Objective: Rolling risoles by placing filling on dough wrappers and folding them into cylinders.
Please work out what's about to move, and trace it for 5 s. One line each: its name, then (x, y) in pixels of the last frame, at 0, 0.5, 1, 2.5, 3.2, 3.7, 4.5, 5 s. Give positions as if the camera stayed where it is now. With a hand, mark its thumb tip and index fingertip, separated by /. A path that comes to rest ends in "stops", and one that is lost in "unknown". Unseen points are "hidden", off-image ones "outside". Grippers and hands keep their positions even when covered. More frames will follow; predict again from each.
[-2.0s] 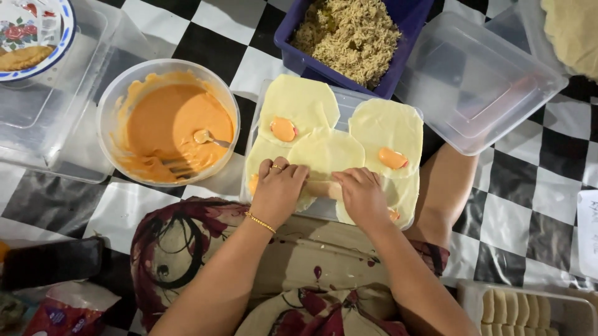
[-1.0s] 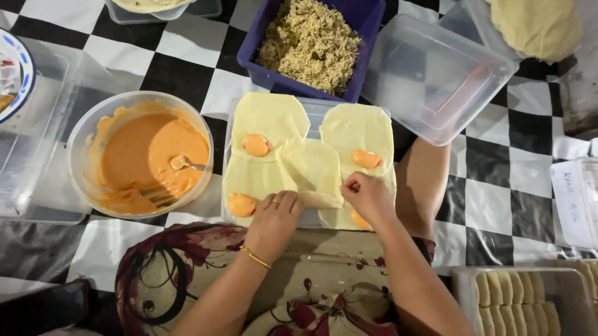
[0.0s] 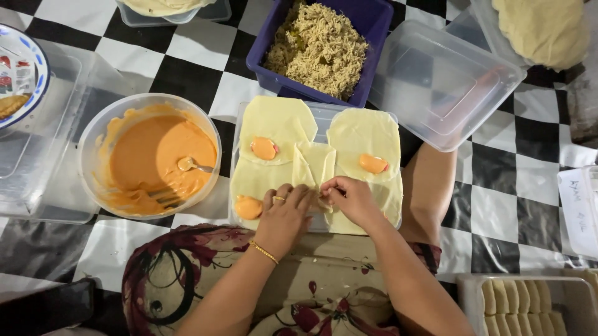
pale yellow filled dough wrapper: (314, 174) (312, 175) (313, 175) (317, 156) (318, 140) (352, 171) (453, 223) (528, 286)
left hand: (309, 222)/(311, 195) (318, 230)/(323, 206) (306, 218)/(309, 196) (305, 169)/(302, 164) (308, 146)/(306, 134) (328, 147)/(362, 149) (456, 220)/(473, 214) (318, 207)/(332, 196)
right hand: (332, 191)/(323, 190) (329, 166)/(329, 165) (321, 190)/(323, 183) (327, 175)/(324, 164) (332, 151)/(328, 137) (365, 154)/(364, 137) (437, 233)/(437, 201) (521, 297)/(528, 289)

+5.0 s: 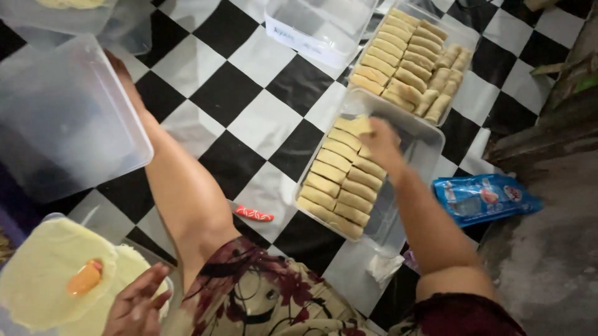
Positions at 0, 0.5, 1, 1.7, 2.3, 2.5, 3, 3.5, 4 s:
pale yellow filled dough wrapper: (358, 126) (397, 124) hidden hidden hidden hidden hidden hidden hidden
left hand: (148, 304)/(153, 277) outside/(106, 315) outside outside (4, 334)/outside (12, 329)/(4, 330) outside outside outside
right hand: (363, 139)/(360, 128) (407, 128)/(405, 116) unknown

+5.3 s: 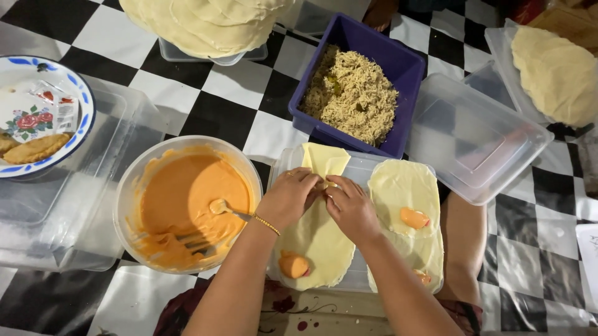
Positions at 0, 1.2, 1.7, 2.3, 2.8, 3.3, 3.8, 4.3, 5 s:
pale yellow filled dough wrapper: (325, 168) (323, 169) (321, 173) (324, 171) (325, 171) (327, 166) (331, 163) (323, 186) (322, 180)
left hand: (319, 193)/(318, 183) (309, 195)/(309, 188) (311, 199)/(311, 183) (307, 198)/(309, 180) (311, 186)/(309, 169) (317, 174)/(312, 165) (318, 168)/(322, 160) (309, 200)/(305, 192) (309, 191)/(311, 177)
right hand: (330, 195)/(327, 192) (331, 135)/(328, 130) (310, 147)/(312, 142) (336, 166)/(334, 159) (324, 200)/(329, 180) (332, 180)/(331, 176) (346, 177)/(341, 164) (335, 208)/(331, 198) (337, 196)/(330, 181)

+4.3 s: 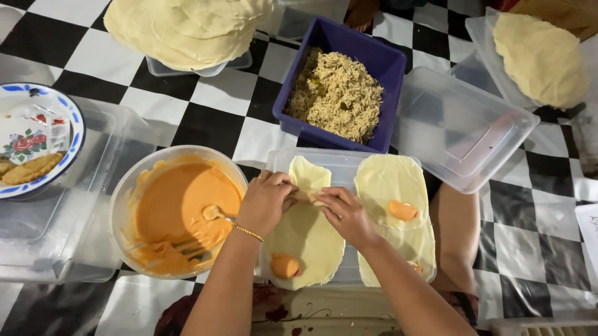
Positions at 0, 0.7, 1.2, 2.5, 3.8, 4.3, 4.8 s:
pale yellow filled dough wrapper: (308, 185) (307, 179) (309, 183) (295, 186) (452, 283) outside outside
left hand: (296, 200)/(292, 192) (296, 192)/(297, 177) (299, 191)/(296, 184) (249, 160)/(295, 164) (432, 284)/(436, 276) (342, 262)/(347, 261) (260, 227)/(274, 233)
right hand: (322, 206)/(317, 196) (323, 193)/(315, 179) (326, 198)/(319, 183) (342, 104)/(364, 93) (451, 307)/(448, 279) outside outside

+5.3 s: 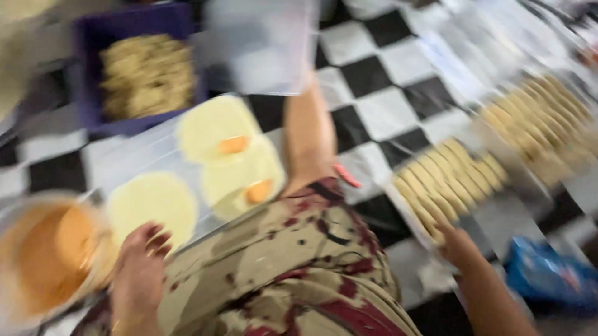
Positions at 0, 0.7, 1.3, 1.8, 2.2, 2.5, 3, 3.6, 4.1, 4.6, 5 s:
pale yellow filled dough wrapper: (151, 210) (151, 210) (124, 210) (121, 211) (116, 208) (126, 215) (128, 211) (123, 208) (124, 210) (139, 203) (145, 203)
left hand: (138, 241)/(150, 226) (124, 255)/(121, 250) (124, 256)/(116, 245) (116, 250)/(112, 241) (109, 248)/(109, 243) (102, 245)/(105, 244) (119, 245)/(119, 235) (128, 248)/(124, 232) (129, 246)/(123, 229) (148, 241)/(134, 221) (151, 241)/(142, 219)
right hand: (439, 222)/(438, 230) (166, 262)/(162, 254) (146, 230)/(149, 228) (139, 220)/(139, 220) (132, 236)/(114, 237) (185, 230)/(182, 221) (168, 222)/(167, 222) (141, 209)/(133, 198) (133, 194)/(132, 192) (173, 180)/(161, 178) (170, 188)/(160, 182)

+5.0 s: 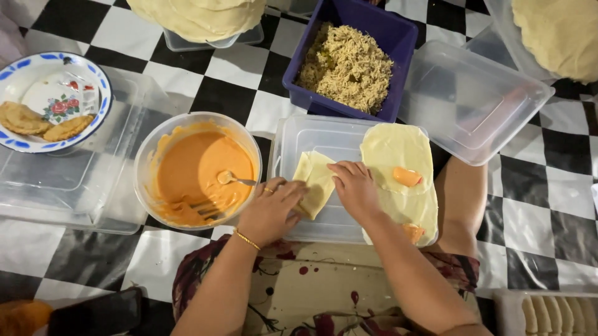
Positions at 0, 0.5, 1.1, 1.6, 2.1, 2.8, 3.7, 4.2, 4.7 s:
pale yellow filled dough wrapper: (314, 183) (313, 183) (315, 182) (313, 181) (315, 178) (317, 172) (315, 189) (318, 184) (321, 170)
clear plastic lid used as a work tray: (356, 180) (356, 180) (356, 180) (356, 180) (356, 180) (356, 180) (351, 194) stops
left hand: (300, 219)/(303, 195) (303, 221)/(306, 201) (294, 220)/(299, 194) (297, 203)/(294, 196) (304, 189)/(297, 181) (301, 168)/(302, 153) (305, 205)/(301, 192) (302, 183)/(299, 176) (306, 180)/(312, 162)
right hand: (333, 180)/(328, 170) (331, 172)/(331, 172) (334, 176)/(330, 172) (303, 210)/(307, 200) (315, 198)/(318, 194) (327, 183)/(326, 176) (327, 205)/(326, 193) (333, 185)/(331, 181) (330, 177)/(328, 162)

